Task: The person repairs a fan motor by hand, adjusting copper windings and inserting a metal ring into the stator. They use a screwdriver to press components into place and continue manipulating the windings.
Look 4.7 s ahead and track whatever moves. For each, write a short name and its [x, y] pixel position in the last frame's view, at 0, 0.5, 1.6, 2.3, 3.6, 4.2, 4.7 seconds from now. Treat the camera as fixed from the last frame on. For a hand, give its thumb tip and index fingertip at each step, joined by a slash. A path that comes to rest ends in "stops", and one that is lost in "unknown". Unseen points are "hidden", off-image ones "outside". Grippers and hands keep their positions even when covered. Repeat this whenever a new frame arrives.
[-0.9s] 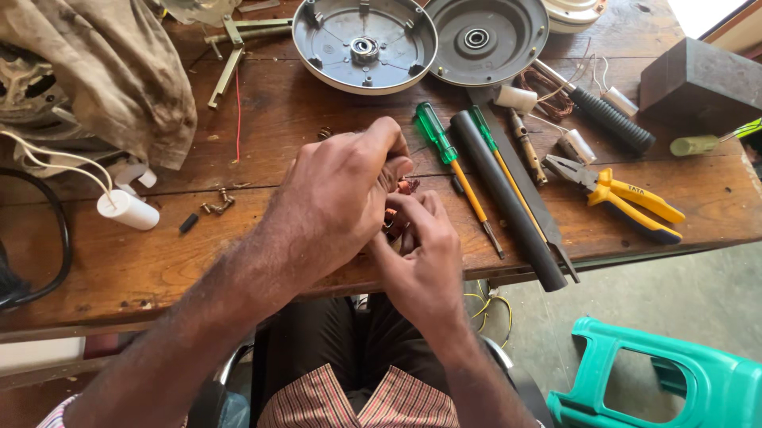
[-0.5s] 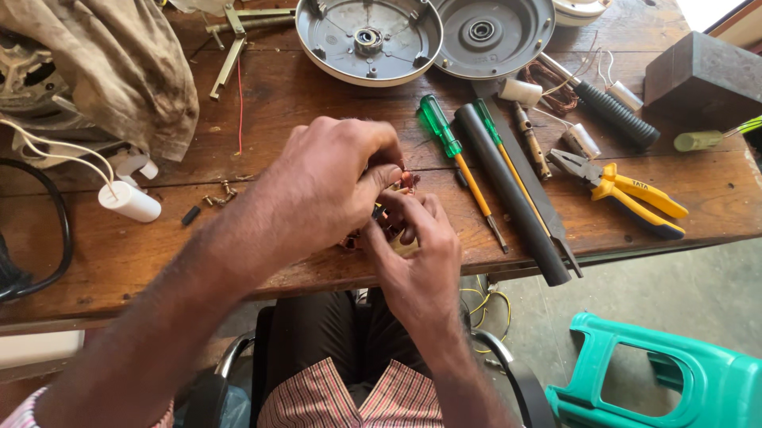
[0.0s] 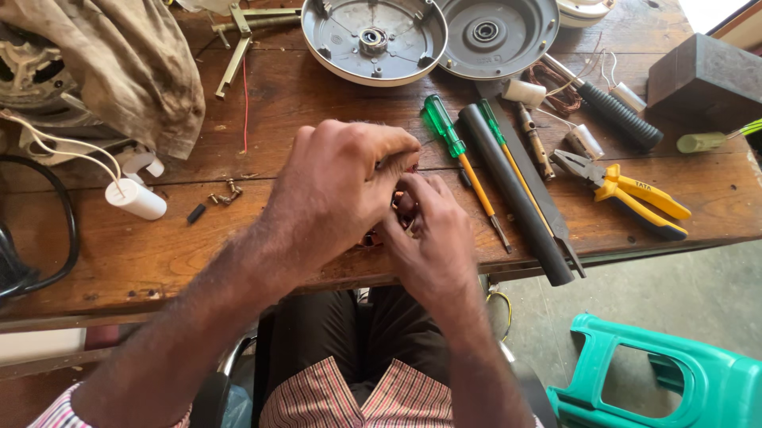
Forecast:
fan stator with copper windings: [388, 214] [383, 210] [385, 194] [381, 206] [377, 208] [363, 209] [364, 201]
left hand: [409, 158]/[414, 151] [418, 168]/[422, 156] [422, 165]/[425, 159] [415, 152]/[411, 146] [428, 180]/[436, 177] [421, 174]/[427, 179] [423, 164]/[435, 158]
right hand: [381, 207]/[392, 187] [392, 200]/[395, 177] [387, 216]/[394, 202] [371, 210]/[388, 196] [362, 218]/[384, 193] [366, 208]/[378, 200] [367, 203]/[379, 195]

